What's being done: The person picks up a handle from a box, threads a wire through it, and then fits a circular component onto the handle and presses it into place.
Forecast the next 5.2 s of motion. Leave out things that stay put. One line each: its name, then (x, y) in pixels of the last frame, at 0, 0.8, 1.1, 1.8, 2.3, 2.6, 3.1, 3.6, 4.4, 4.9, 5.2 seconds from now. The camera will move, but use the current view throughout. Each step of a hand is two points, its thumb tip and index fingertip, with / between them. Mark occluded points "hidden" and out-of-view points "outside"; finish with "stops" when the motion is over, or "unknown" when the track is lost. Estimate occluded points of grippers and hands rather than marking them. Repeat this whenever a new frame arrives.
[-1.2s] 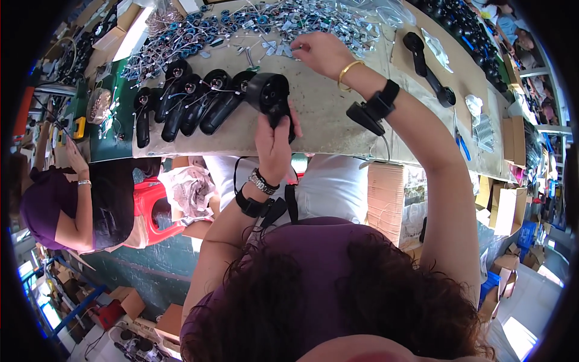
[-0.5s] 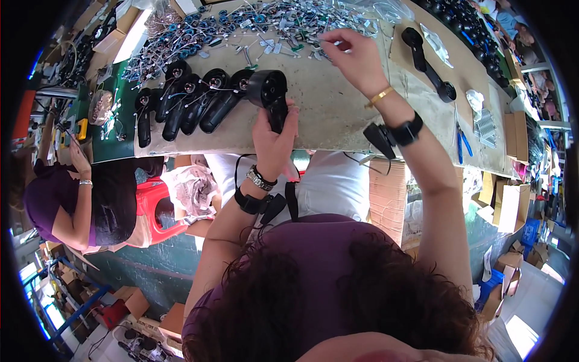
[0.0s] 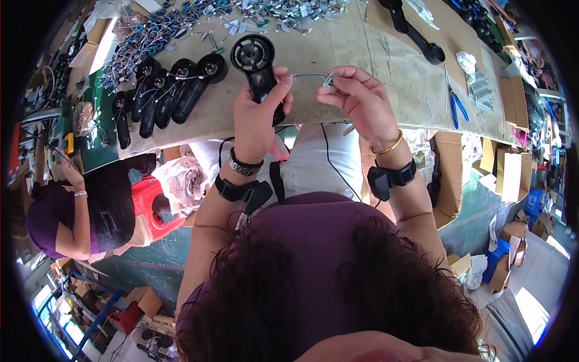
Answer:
black plastic fan handle: (261, 79) (300, 92) (296, 89) (320, 106) (310, 82) (285, 75) (279, 75) stops
small circuit board with wire: (326, 81) (317, 98) (331, 94) (342, 70) (348, 63) (354, 66) (333, 90) (326, 98) (309, 108) (306, 111) (320, 97)
left hand: (287, 83)/(285, 72) (314, 115)/(299, 92) (315, 114)/(306, 97) (309, 113)/(319, 80) (315, 89)/(331, 86) (283, 76)/(303, 71) (280, 79)/(294, 77) (283, 80)/(295, 78) (291, 88)/(289, 79) (291, 88)/(288, 80) (296, 87)/(292, 78)
right hand: (344, 79)/(331, 71) (332, 100)/(325, 90) (345, 98)/(339, 90) (353, 73)/(349, 68) (359, 69)/(358, 62) (358, 75)/(359, 66) (338, 97)/(340, 87) (333, 104)/(334, 95) (325, 118)/(318, 111) (320, 120)/(313, 113) (329, 106)/(328, 96)

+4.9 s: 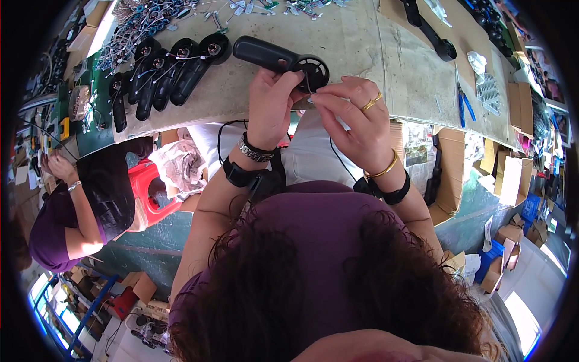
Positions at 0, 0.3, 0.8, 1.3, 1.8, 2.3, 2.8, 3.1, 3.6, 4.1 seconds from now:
black plastic fan handle: (281, 60) (284, 59) (293, 59) (299, 65) (316, 102) (313, 84) (316, 84) (323, 81) (313, 85) (305, 89)
small circuit board with wire: (312, 96) (329, 82) (331, 75) (328, 77) (322, 72) (321, 72) (323, 75) hidden hidden hidden
left hand: (297, 72)/(294, 63) (303, 71)/(299, 61) (318, 77)/(308, 54) (320, 89)/(312, 67) (321, 93)/(328, 80) (314, 79)/(314, 65) (317, 83)/(318, 77) (316, 87)/(317, 80) (275, 29)/(270, 20) outside
right hand: (327, 106)/(320, 98) (337, 92)/(337, 82) (337, 81)/(340, 70) (333, 80)/(339, 67) (340, 69)/(332, 61) (337, 67)/(342, 55) (337, 69)/(338, 57) (337, 71)/(341, 53) (337, 68)/(340, 50) (324, 73)/(328, 55)

